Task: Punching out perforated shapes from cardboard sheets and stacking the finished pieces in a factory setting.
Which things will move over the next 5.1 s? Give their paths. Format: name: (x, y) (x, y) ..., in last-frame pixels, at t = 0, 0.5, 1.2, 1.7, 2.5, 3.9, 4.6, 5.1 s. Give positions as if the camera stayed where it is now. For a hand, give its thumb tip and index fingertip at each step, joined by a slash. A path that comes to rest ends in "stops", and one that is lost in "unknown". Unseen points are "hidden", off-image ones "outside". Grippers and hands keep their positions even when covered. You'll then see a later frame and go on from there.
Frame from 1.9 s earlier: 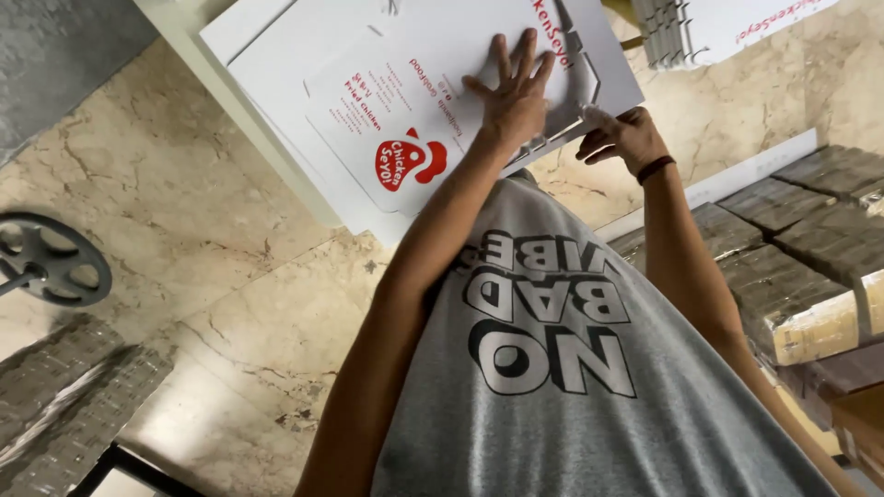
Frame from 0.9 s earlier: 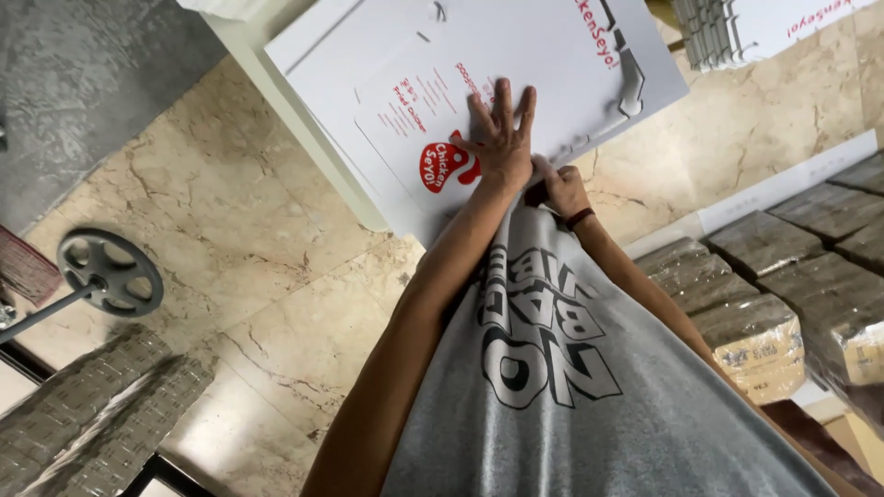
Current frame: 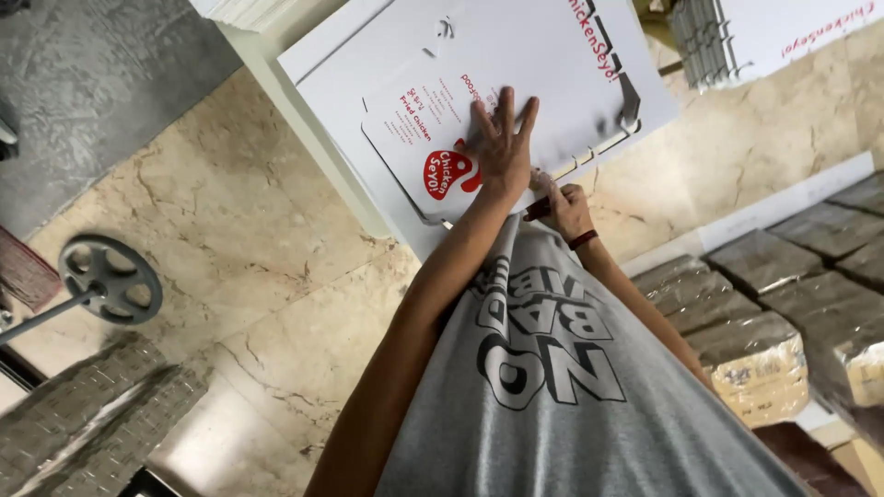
die-cut printed box blank: (497, 97) (502, 104) (502, 106) (505, 101) (492, 74) (492, 74) (518, 94) (726, 47)
white cardboard offcut frame: (481, 94) (490, 85) (489, 82) (477, 66) outside outside outside outside
left hand: (518, 166)/(536, 102) (434, 206)/(397, 181) (409, 196)/(377, 202) (400, 200)/(358, 205) outside (289, 3)/outside (436, 157)/(410, 145) outside
right hand: (540, 176)/(535, 212) (629, 150)/(626, 157) (592, 31)/(628, 6) (618, 13)/outside outside outside (625, 59)/(642, 42) (794, 117)/(800, 113)

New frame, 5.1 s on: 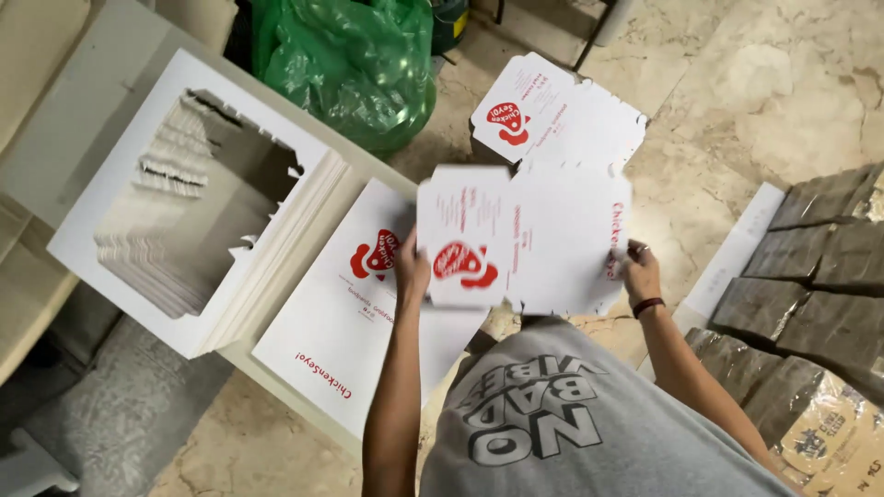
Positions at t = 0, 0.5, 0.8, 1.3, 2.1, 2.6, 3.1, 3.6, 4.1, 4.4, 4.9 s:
die-cut printed box blank: (525, 239) (593, 100) (560, 107) (551, 122) (563, 106) (558, 118) (559, 114) (549, 116) (557, 117) stops
left hand: (425, 248)/(417, 220) (498, 67)/(481, 48) (496, 138)/(470, 119) (484, 124)/(459, 116) (538, 141)/(535, 102) (532, 158)/(531, 115) (528, 152)/(531, 118) stops
right hand: (614, 246)/(621, 238) (652, 167)/(659, 165) (621, 204)/(624, 217) (608, 147)/(617, 152) (594, 84)/(596, 70) (589, 91)/(592, 89) (607, 73)/(613, 73) outside (589, 77)/(591, 70) (589, 80)/(594, 80) (591, 73)/(597, 73)

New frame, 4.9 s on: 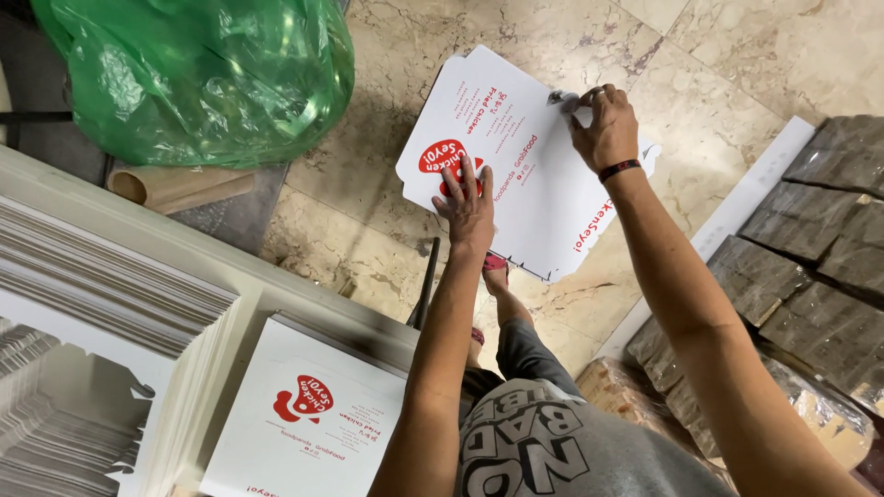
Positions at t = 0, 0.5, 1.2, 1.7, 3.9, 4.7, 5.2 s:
die-cut printed box blank: (522, 163) (519, 164) (525, 174) (505, 182) (516, 196) stops
perforated printed cardboard sheet: (311, 421) (311, 421) (311, 421) (311, 421) (311, 421) (328, 410) (322, 436)
left hand: (475, 217)/(485, 169) (475, 214)/(485, 168) (473, 215)/(486, 165) (473, 215)/(486, 165) (347, 397)/(311, 388) outside outside
right hand: (570, 107)/(580, 108) (578, 119)/(583, 126) (565, 139)/(564, 136) (549, 185)/(536, 172) outside (460, 356)/(465, 347) (448, 386)/(465, 369)

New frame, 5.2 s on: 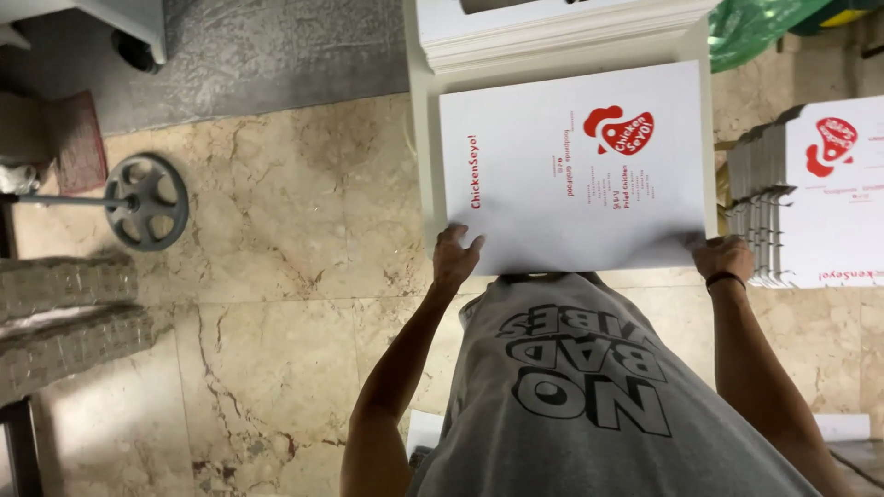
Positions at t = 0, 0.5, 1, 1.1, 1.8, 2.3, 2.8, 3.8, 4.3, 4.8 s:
perforated printed cardboard sheet: (573, 168) (572, 162) (573, 169) (573, 169) (566, 212) (580, 208) (568, 193) (571, 199) (575, 200) (553, 209)
left hand: (481, 236)/(466, 228) (488, 238)/(469, 226) (459, 235)/(447, 219) (456, 232)/(444, 220) (459, 284)/(447, 255) (467, 152)/(471, 140) (581, 209)/(566, 161) (627, 232)/(654, 177) (623, 217)/(647, 170) (621, 205)/(629, 165)
right hand: (683, 240)/(702, 245) (691, 237)/(707, 244) (691, 225)/(688, 235) (696, 227)/(689, 236) (677, 278)/(665, 282) (672, 280)/(663, 282) (668, 275)/(668, 280) (667, 160)/(678, 182) (679, 125)/(669, 132) (657, 118)/(659, 126)

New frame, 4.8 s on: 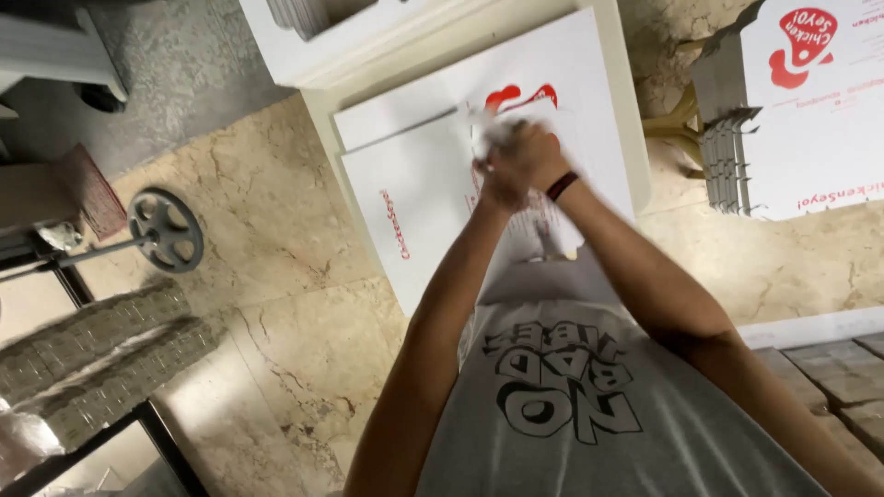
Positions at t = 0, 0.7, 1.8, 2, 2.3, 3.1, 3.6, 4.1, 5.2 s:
perforated printed cardboard sheet: (463, 207) (472, 192) (457, 196) (483, 208) (484, 195) (471, 199) (446, 200) (459, 223) (522, 241)
left hand: (539, 182)/(540, 135) (470, 250)/(508, 214) (476, 235)/(526, 207) (474, 233)/(522, 209) (475, 262)/(512, 216) (450, 261)/(483, 228) (443, 253)/(469, 247) (438, 245)/(468, 225) (469, 209)/(472, 184)
right hand: (528, 101)/(542, 102) (573, 271)/(559, 286) (503, 296)/(512, 299) (542, 257)/(549, 252) (520, 255)/(513, 257) (509, 255)/(508, 260) (442, 285)/(457, 282) (528, 261)/(517, 271) (548, 321)/(563, 313)

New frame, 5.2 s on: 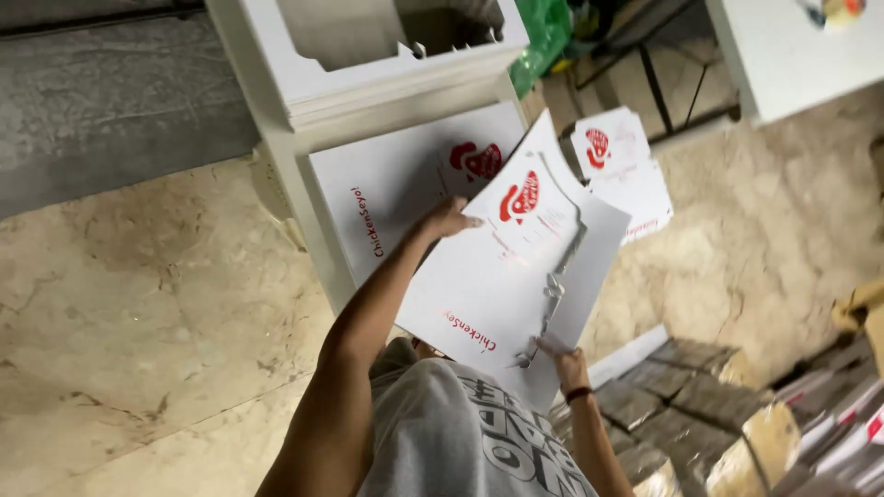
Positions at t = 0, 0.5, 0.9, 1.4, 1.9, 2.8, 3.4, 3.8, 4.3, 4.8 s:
perforated printed cardboard sheet: (514, 262) (469, 190) (442, 255) (457, 228) (452, 229) (447, 231) (453, 232) stops
left hand: (487, 228)/(472, 217) (441, 295)/(433, 277) (452, 327)/(449, 327) (484, 312)/(481, 314) (532, 255)/(518, 211) (529, 249)/(522, 215) (523, 248)/(523, 205) (547, 263)/(526, 212) (540, 256)/(527, 211) (541, 257)/(528, 210)
right hand: (536, 338)/(541, 332) (605, 206)/(615, 177) (575, 241)/(561, 242) (553, 191)/(545, 198) (523, 196)/(544, 205) (523, 204)/(546, 214) (538, 235)/(551, 235) (535, 217)/(551, 229) (536, 235)/(554, 234) (561, 242)/(576, 261)

